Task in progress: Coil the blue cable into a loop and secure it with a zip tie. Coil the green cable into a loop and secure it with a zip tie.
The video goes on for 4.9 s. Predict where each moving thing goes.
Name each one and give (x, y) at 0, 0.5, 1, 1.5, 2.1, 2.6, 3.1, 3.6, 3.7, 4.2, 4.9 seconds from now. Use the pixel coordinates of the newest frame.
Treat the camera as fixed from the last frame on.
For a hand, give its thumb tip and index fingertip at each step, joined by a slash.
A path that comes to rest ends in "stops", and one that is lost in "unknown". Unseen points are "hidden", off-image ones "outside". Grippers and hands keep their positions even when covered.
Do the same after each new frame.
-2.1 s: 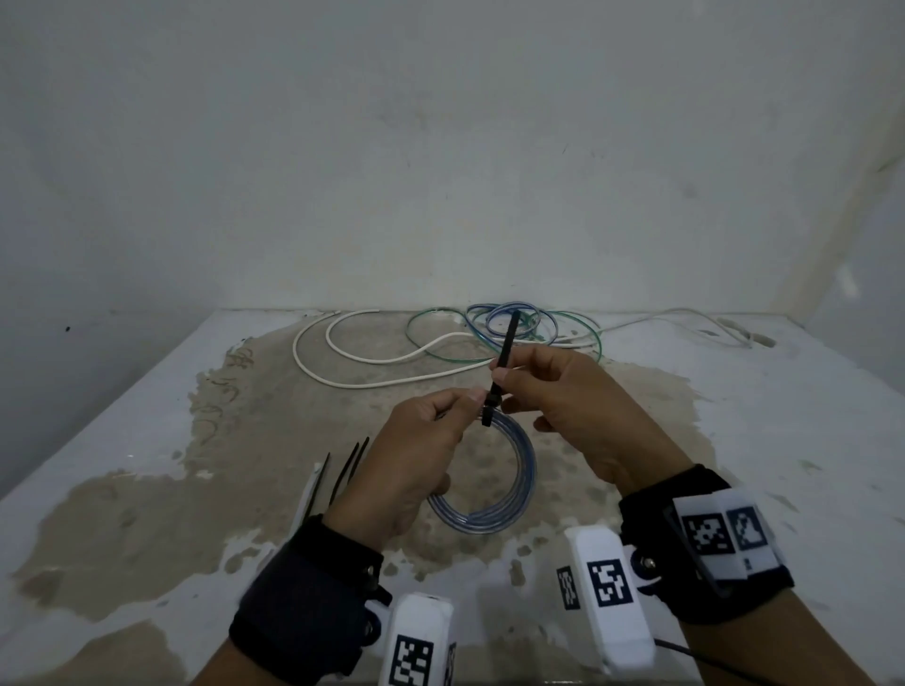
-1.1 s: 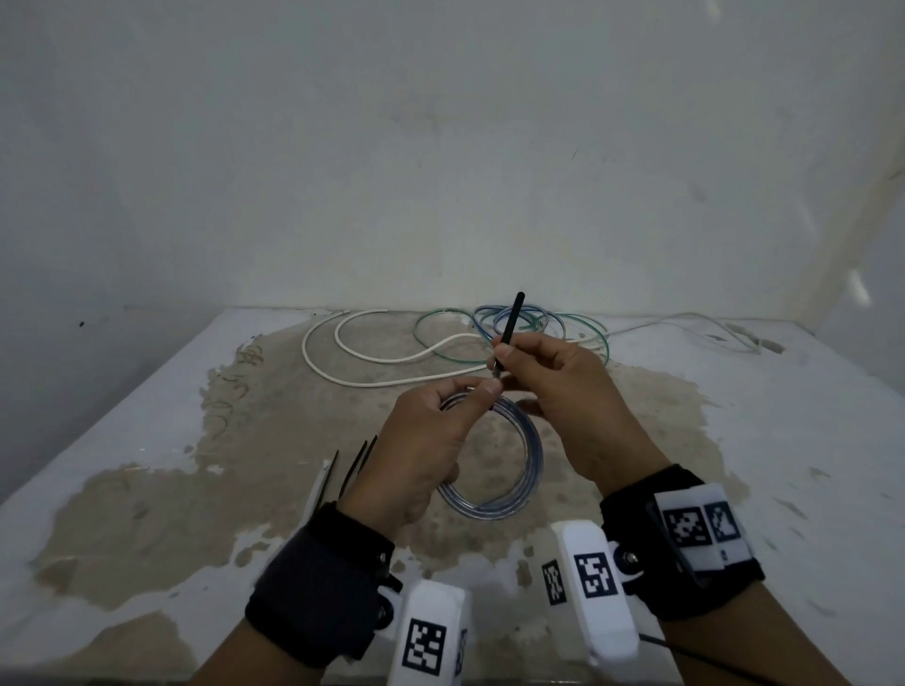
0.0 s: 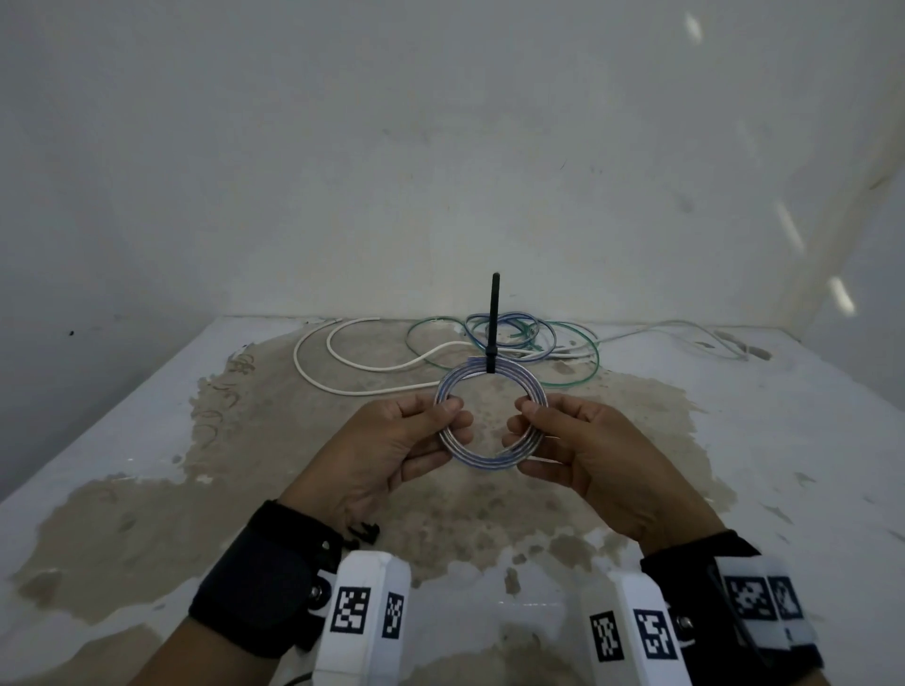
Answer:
blue cable coil with black zip tie: (491, 413) (492, 411) (470, 440) (493, 464) (514, 470) (520, 424) (716, 408) (703, 431) (703, 433) (696, 439) (708, 436)
left hand: (458, 400)/(466, 404) (460, 400)/(465, 401) (474, 361)/(485, 375) (497, 378)/(504, 398) (519, 392)/(520, 403) (506, 358)/(514, 364) (536, 505)/(513, 451) (537, 507)/(516, 452) (537, 499)/(516, 450) (530, 454)/(524, 450) (380, 350)/(397, 354)
right hand: (525, 404)/(516, 406) (531, 399)/(517, 402) (505, 410)/(492, 421) (500, 348)/(489, 359) (528, 348)/(504, 362) (571, 447)/(535, 436) (710, 427)/(704, 438) (697, 449)/(684, 445) (697, 451)/(684, 448) (680, 433)/(681, 418) (508, 381)/(519, 363)

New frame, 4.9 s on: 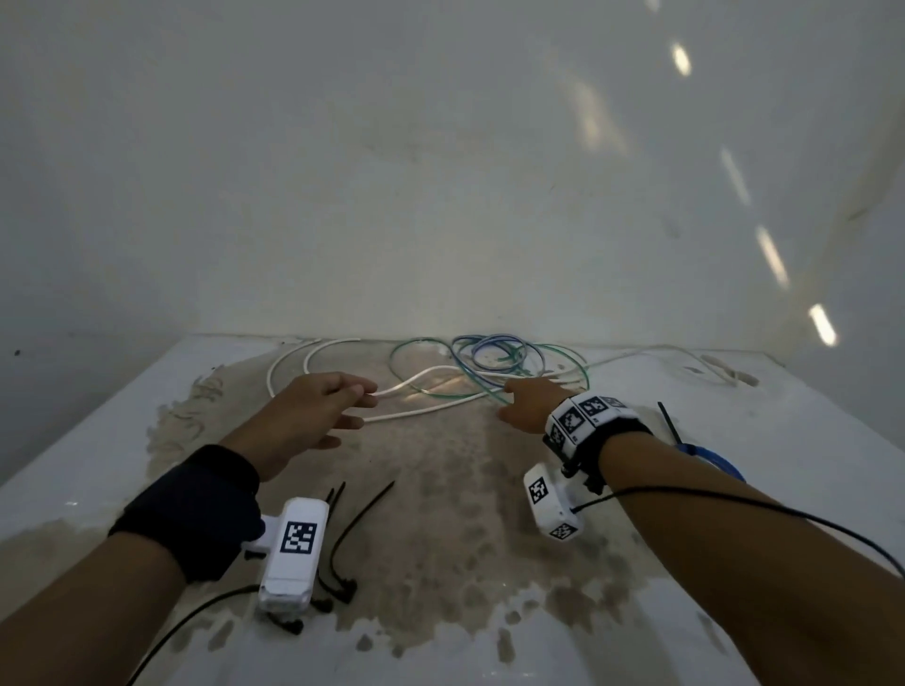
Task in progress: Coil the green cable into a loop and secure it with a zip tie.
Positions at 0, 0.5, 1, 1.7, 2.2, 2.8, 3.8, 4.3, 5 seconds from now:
green cable: (526, 368) (504, 369) (501, 434) (492, 409) (497, 383) (521, 442) (502, 539) (506, 503) (524, 476)
left hand: (360, 382)/(379, 386) (421, 390)/(428, 401) (408, 363)/(422, 370) (441, 322)/(453, 335) (454, 279)/(471, 297) (465, 419)/(484, 413) (446, 525)/(481, 527) (466, 462)/(496, 469) (487, 441)/(499, 443)
right hand: (497, 411)/(508, 391) (470, 411)/(470, 412) (485, 517)/(476, 523) (515, 332)/(543, 304) (552, 313)/(549, 344) (584, 429)/(555, 453) (523, 538)/(504, 526) (503, 452)/(490, 442) (495, 428)/(492, 431)

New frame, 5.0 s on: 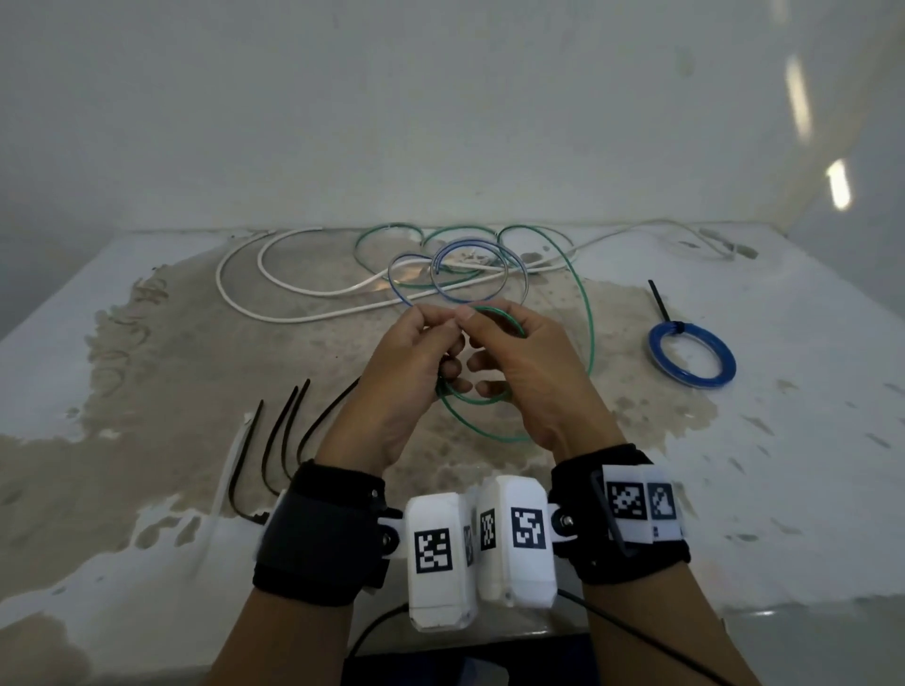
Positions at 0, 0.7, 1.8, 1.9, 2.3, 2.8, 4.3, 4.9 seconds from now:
green cable: (498, 361) (485, 372) (435, 369) (433, 369) (413, 320) (439, 351) (469, 389) (496, 368)
left hand: (455, 325)/(468, 326) (443, 342)/(458, 345) (399, 322)/(418, 331) (396, 319)/(414, 333) (353, 297)/(371, 302) (387, 323)/(403, 333) (459, 335)/(477, 315) (473, 346)/(478, 331)
right hand: (462, 309)/(460, 314) (468, 320)/(465, 328) (454, 336)/(433, 350) (455, 337)/(433, 350) (447, 362)/(429, 405) (476, 350)/(442, 344) (486, 355)/(485, 398) (509, 316)/(504, 363)

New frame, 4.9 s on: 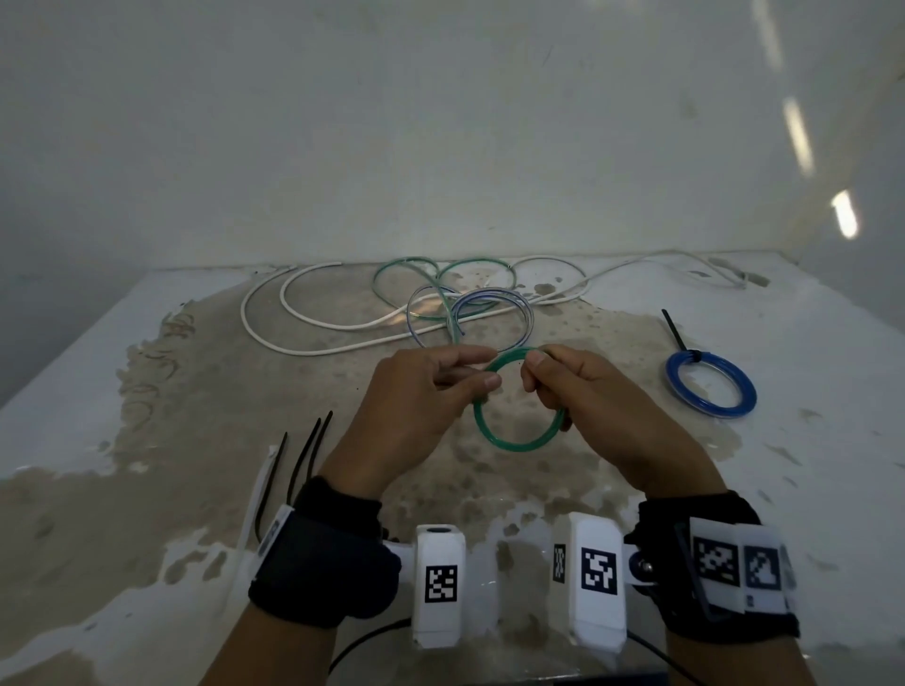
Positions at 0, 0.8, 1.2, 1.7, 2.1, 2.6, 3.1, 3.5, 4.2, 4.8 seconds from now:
green cable: (519, 400) (508, 416) (447, 321) (477, 361) (471, 381) (485, 374) (484, 410) (496, 396) (485, 398) (416, 312)
left hand: (495, 378)/(500, 364) (477, 384)/(488, 377) (413, 330)/(425, 318) (442, 358)/(454, 351) (436, 369)/(449, 368) (453, 366)/(462, 367) (436, 327)/(451, 306) (443, 364)/(466, 363) (457, 375)/(466, 371) (391, 327)/(403, 323)
right hand: (531, 349)/(528, 395) (518, 353)/(493, 372) (501, 362)/(469, 393) (519, 358)/(496, 351) (508, 375)/(482, 385) (521, 367)/(499, 387) (516, 384)/(499, 410) (528, 371)/(504, 393) (526, 373)/(497, 383) (500, 357)/(480, 373)

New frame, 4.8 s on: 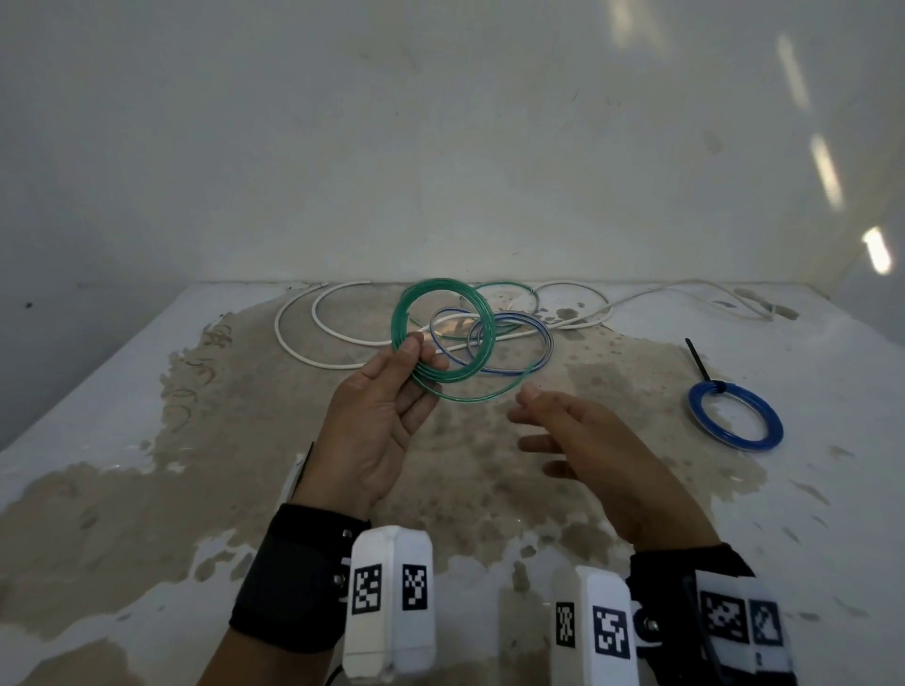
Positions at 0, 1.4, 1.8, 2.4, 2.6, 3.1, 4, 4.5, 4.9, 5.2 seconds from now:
green cable: (444, 332) (477, 365) (484, 375) (483, 379) (482, 380) (488, 384) (478, 362) (483, 382) (488, 395) (484, 431)
left hand: (420, 346)/(431, 342) (444, 374)/(457, 367) (453, 378)/(466, 376) (446, 367)/(460, 368) (444, 370)/(458, 370) (450, 375)/(468, 377) (449, 367)/(459, 371) (454, 387)/(464, 387) (460, 398)/(473, 400) (484, 347)/(499, 325)
right hand: (523, 379)/(502, 393) (521, 373)/(502, 375) (522, 384)/(501, 389) (523, 385)/(503, 394) (522, 387)/(502, 395) (529, 384)/(508, 395) (551, 356)/(529, 351) (537, 368)/(512, 372) (532, 384)/(509, 403) (524, 397)/(504, 423)

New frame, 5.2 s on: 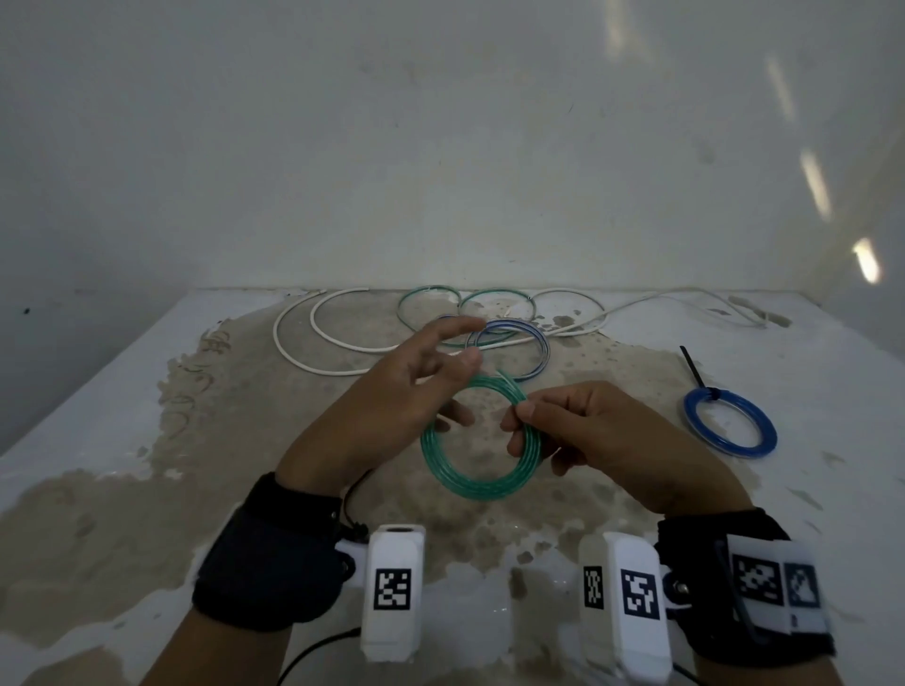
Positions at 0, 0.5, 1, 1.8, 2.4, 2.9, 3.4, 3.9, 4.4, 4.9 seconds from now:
green cable: (481, 437) (461, 430) (276, 411) (345, 421) (439, 402) (447, 414) (447, 422) (437, 428) (432, 431) (444, 448)
black zip tie: hidden hidden (351, 482) (447, 342) (460, 355) (444, 379) (455, 378) (447, 380) (449, 380) (456, 387)
left hand: (480, 354)/(495, 333) (465, 357)/(467, 379) (249, 357)/(252, 370) (318, 356)/(329, 380) (414, 337)/(422, 343) (433, 350)/(446, 359) (444, 345)/(454, 359) (433, 351)/(446, 366) (437, 351)/(450, 361) (450, 369)/(467, 377)
right hand: (520, 403)/(500, 430) (492, 387)/(469, 409) (379, 420)/(390, 455) (458, 308)/(451, 301) (466, 371)/(461, 356) (467, 379)/(451, 369) (459, 361)/(455, 339) (455, 363)/(449, 339) (455, 361)/(451, 337) (463, 336)/(456, 364)

